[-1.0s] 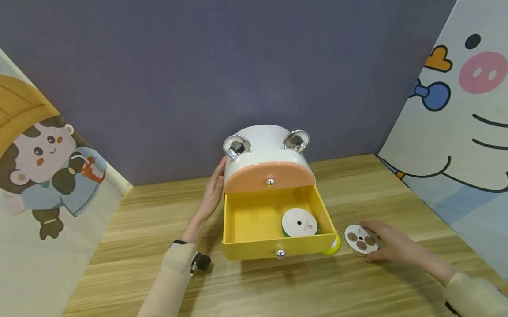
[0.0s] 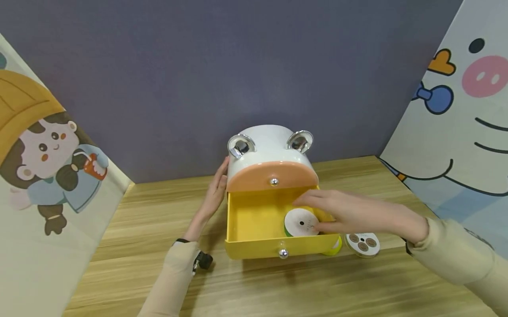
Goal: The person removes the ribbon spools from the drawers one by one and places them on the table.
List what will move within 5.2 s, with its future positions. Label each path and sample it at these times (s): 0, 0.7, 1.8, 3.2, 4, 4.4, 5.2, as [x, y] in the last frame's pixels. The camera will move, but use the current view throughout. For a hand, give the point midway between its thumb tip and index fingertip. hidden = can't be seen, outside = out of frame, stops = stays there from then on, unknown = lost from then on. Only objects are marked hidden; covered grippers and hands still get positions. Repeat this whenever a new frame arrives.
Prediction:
green ribbon spool: [301, 224] [300, 225] [301, 223] [316, 204] [341, 198] [348, 196] [347, 199]
right hand: [305, 221] [303, 222] [304, 223] [311, 206] [338, 202] [345, 199] [345, 202]

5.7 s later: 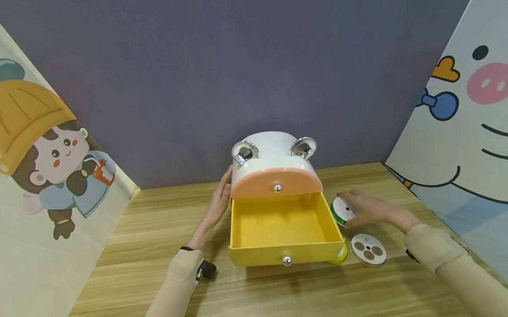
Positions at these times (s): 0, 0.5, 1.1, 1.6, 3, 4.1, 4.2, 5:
green ribbon spool: [346, 210] [338, 212] [337, 214] stops
right hand: [344, 212] [338, 215] [338, 218] [339, 214] [344, 280] [296, 295] [293, 288] [285, 269]

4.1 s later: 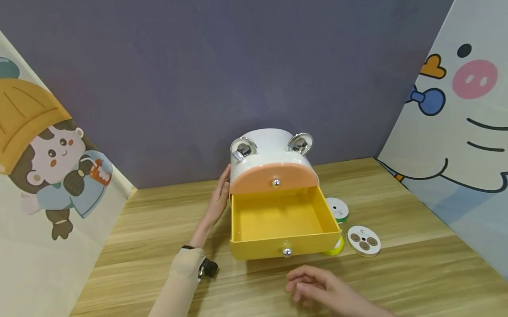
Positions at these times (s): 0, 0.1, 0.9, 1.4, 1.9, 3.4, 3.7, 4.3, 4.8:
yellow drawer: [283, 223] [283, 223] [283, 223] [282, 222] [280, 214] [275, 201] stops
right hand: [296, 285] [294, 278] [286, 260] [286, 257] [282, 236] [274, 207] [273, 207] [277, 224] [273, 226]

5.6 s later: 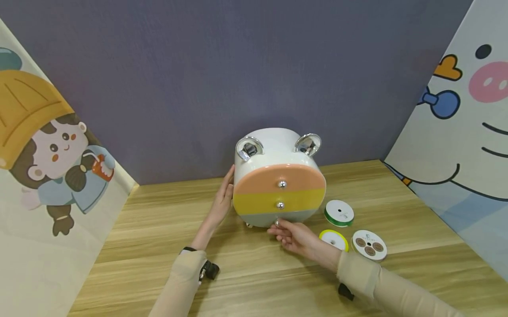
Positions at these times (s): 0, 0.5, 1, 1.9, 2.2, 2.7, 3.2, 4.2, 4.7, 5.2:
grey-green drawer: [279, 219] [278, 220] [278, 222] [280, 227] [280, 229] [281, 232] [282, 236] stops
right hand: [277, 226] [276, 227] [277, 230] [279, 244] [280, 249] [281, 257] [283, 264] [287, 278] [284, 239] [285, 236]

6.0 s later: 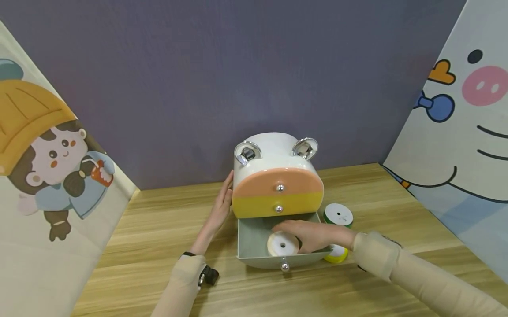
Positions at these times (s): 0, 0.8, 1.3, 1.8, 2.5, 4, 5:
cream ribbon spool: [283, 245] [284, 247] [284, 246] [286, 242] [289, 239] [321, 235] [352, 224]
right hand: [286, 245] [285, 247] [285, 248] [288, 243] [290, 241] [320, 233] [351, 223]

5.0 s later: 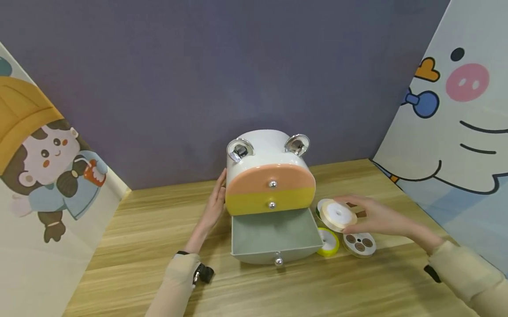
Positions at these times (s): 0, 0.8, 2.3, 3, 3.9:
cream ribbon spool: [339, 215] [355, 206] [366, 213] stops
right hand: [341, 216] [359, 208] [371, 215] stops

